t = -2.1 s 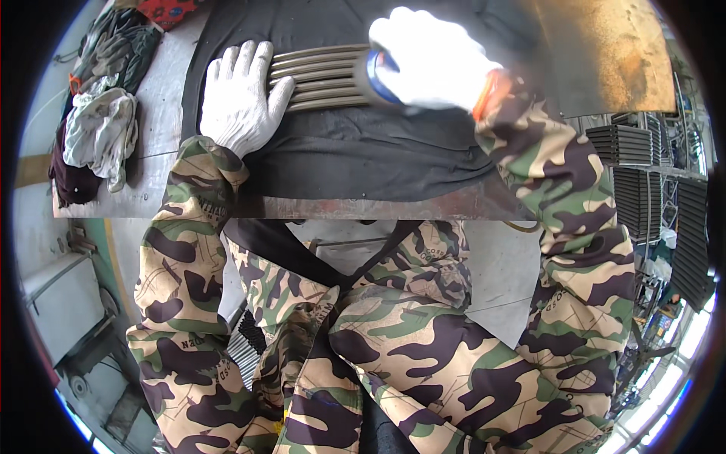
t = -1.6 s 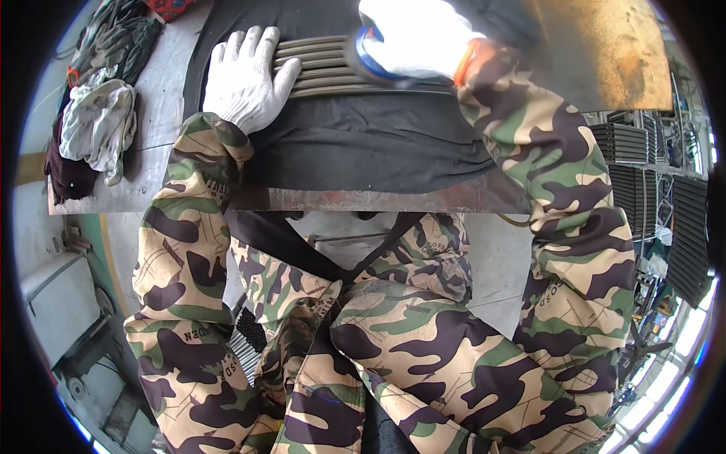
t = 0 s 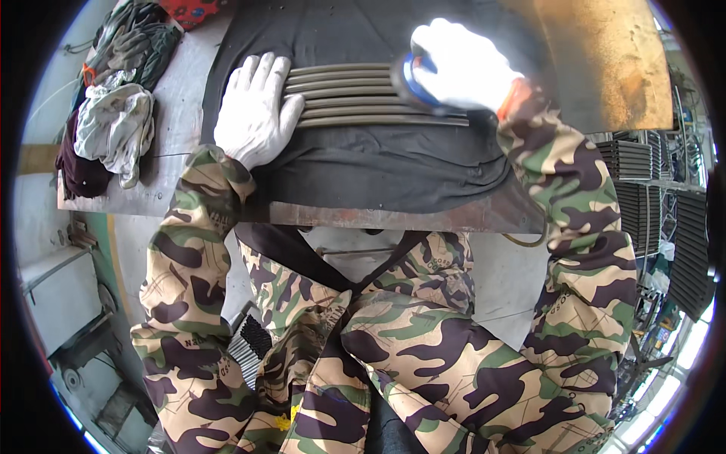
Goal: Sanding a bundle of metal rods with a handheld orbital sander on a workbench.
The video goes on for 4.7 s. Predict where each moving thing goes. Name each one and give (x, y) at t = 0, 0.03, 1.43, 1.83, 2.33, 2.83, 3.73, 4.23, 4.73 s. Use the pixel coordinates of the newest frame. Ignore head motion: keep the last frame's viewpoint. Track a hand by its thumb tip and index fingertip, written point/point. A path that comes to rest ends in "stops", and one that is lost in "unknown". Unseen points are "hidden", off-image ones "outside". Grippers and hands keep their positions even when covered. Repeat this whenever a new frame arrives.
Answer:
blue handheld orbital sander: (423, 82) (420, 84) (369, 90) (425, 73) (427, 77) (436, 95) (423, 82) (404, 76) (394, 80)
bundle of metal rods: (363, 94) (363, 93) (342, 91) (370, 83) (370, 94) (374, 89) (361, 93) (361, 91) (357, 96)
left hand: (295, 93)/(284, 55) (296, 96)/(284, 57) (307, 81)/(293, 47) (306, 67)/(293, 34) (304, 91)/(288, 54) (300, 77)/(286, 42) (302, 94)/(283, 56) (302, 86)/(289, 49) (302, 95)/(285, 56)
right hand: (422, 66)/(419, 48) (419, 68)/(416, 49) (363, 59)/(369, 43) (421, 55)/(429, 39) (425, 68)/(432, 52) (435, 80)/(442, 64) (421, 66)/(421, 55) (400, 67)/(398, 50) (391, 69)/(390, 54)

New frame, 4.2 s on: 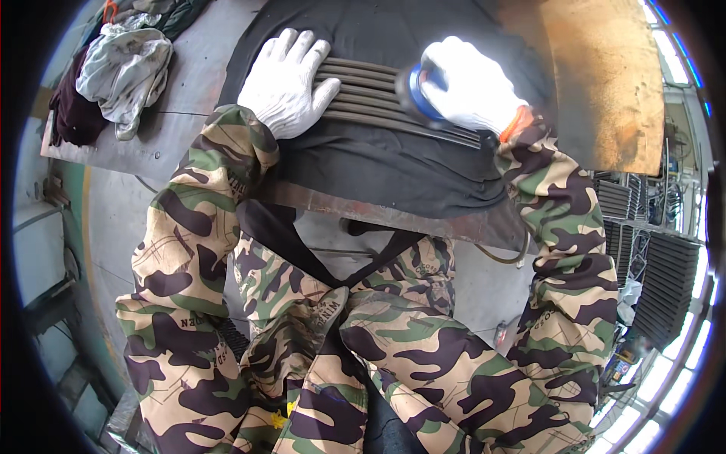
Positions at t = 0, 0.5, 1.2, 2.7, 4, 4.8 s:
blue handheld orbital sander: (428, 91) (418, 93) (400, 85) (454, 101) (452, 111) (407, 90)
bundle of metal rods: (383, 96) (380, 101) (368, 90) (389, 98) (397, 92) (373, 82)
left hand: (329, 79)/(324, 40) (326, 88)/(319, 46) (327, 67)/(319, 33) (317, 71)/(309, 34) (336, 76)/(326, 34) (344, 59)/(333, 25)
right hand: (427, 82)/(427, 66) (418, 82)/(419, 67) (398, 71)/(398, 54) (458, 86)/(464, 74) (456, 97)/(452, 80) (407, 74)/(407, 60)

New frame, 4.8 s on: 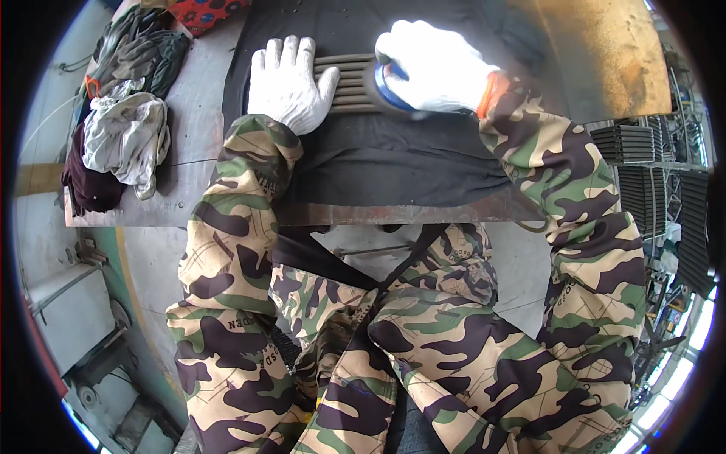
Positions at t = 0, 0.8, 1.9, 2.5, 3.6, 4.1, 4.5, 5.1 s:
blue handheld orbital sander: (396, 83) (407, 74) (430, 89) (396, 75) (411, 79) (419, 80) (424, 91) (388, 88)
bundle of metal rods: (363, 83) (377, 95) (382, 101) (369, 103) (376, 99) (378, 106) (377, 102) (369, 115)
left hand: (328, 68)/(307, 39) (323, 93)/(305, 64) (320, 89)/(301, 59) (319, 86)/(292, 55) (318, 74)/(290, 46) (307, 87)/(284, 57) (299, 79)/(279, 60) (308, 89)/(285, 62)
right hand: (390, 68)/(387, 53) (401, 54)/(403, 43) (426, 73)/(422, 59) (389, 63)/(384, 48) (407, 64)/(408, 52) (415, 62)/(412, 51) (423, 74)/(418, 61) (381, 70)/(375, 52)

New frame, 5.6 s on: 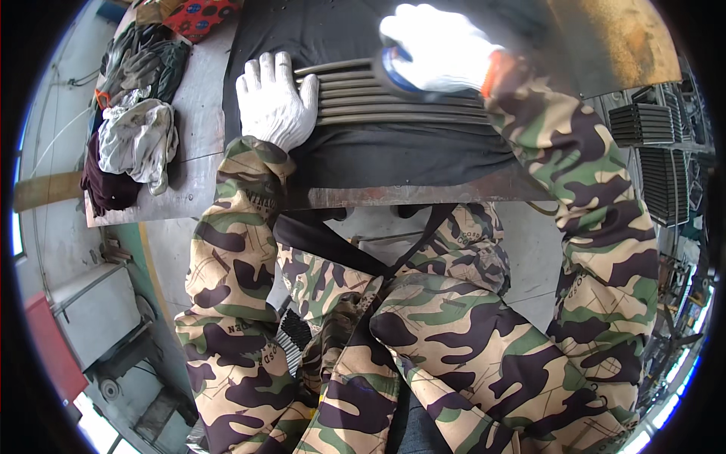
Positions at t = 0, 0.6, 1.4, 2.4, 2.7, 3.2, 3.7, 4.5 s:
blue handheld orbital sander: (403, 66) (399, 77) (386, 84) (445, 83) (444, 80) (444, 69) (444, 58) (453, 63)
bundle of metal rods: (379, 95) (376, 100) (367, 104) (381, 90) (380, 94) (378, 84) (373, 71) (374, 75)
left hand: (309, 77)/(286, 56) (305, 83)/(283, 60) (299, 88)/(279, 65) (300, 77)/(280, 55) (337, 121)/(302, 60) (338, 117)/(295, 61) (320, 116)/(289, 55) (303, 93)/(276, 57)
right hand: (398, 50)/(402, 37) (393, 60)/(393, 46) (377, 67)/(373, 51) (442, 70)/(439, 55) (441, 67)/(437, 51) (440, 55)/(437, 41) (440, 40)/(434, 28) (450, 44)/(445, 32)

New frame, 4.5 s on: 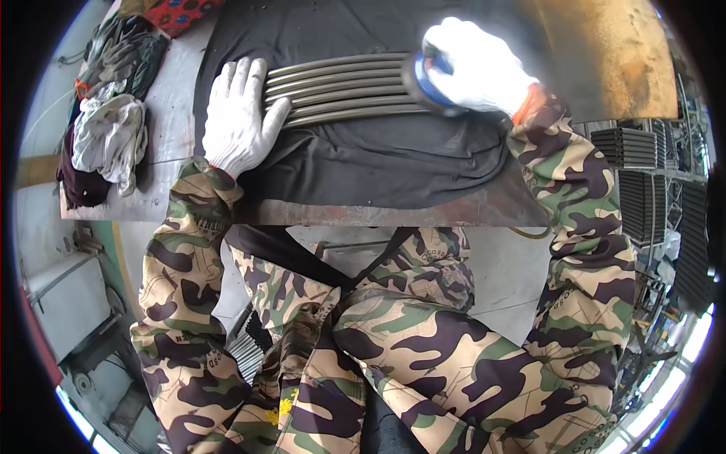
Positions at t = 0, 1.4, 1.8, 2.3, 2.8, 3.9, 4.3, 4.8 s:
blue handheld orbital sander: (433, 79) (367, 79) (362, 82) (353, 83) (360, 90) (351, 73) (343, 77) (373, 75)
bundle of metal rods: (354, 86) (333, 90) (332, 93) (325, 87) (329, 90) (333, 97) (330, 101) (345, 91)
left hand: (282, 100)/(259, 61) (296, 90)/(278, 54) (301, 101)/(285, 59) (299, 70)/(286, 45) (300, 67)/(286, 42) (295, 75)/(287, 50) (291, 77)/(279, 53) (287, 71)/(274, 52)
right hand: (433, 60)/(428, 49) (357, 61)/(359, 49) (353, 66)/(352, 53) (346, 64)/(343, 51) (349, 70)/(350, 54) (343, 54)/(350, 39) (338, 50)/(343, 36) (372, 56)/(379, 42)

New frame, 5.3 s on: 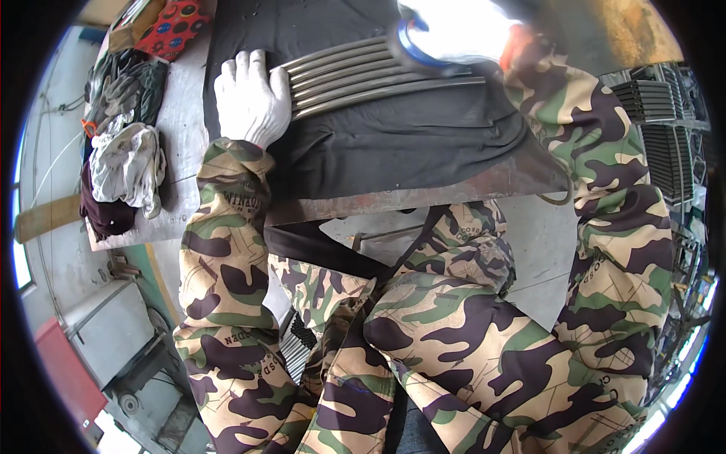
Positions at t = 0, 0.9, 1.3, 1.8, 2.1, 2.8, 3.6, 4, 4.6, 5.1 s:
blue handheld orbital sander: (420, 43) (432, 57) (412, 57) (365, 64) (339, 69) (334, 84) (327, 85) (325, 84) (324, 93) (362, 58)
bundle of metal rods: (365, 69) (366, 74) (365, 82) (342, 92) (328, 97) (315, 97) (310, 95) (310, 95) (307, 99) (346, 87)
left hand: (280, 69)/(268, 58) (278, 77)/(262, 59) (283, 91)/(265, 65) (285, 100)/(264, 70) (287, 94)/(265, 68) (287, 90)/(266, 64) (284, 85)/(266, 61) (282, 80)/(267, 60) (279, 93)/(263, 68) (279, 90)/(264, 69)
right hand: (410, 24)/(413, 10) (428, 34)/(429, 23) (405, 41)/(399, 29) (355, 49)/(353, 38) (328, 57)/(326, 47) (317, 64)/(317, 50) (310, 70)/(305, 53) (313, 65)/(316, 50) (310, 71)/(315, 55) (348, 50)/(353, 33)

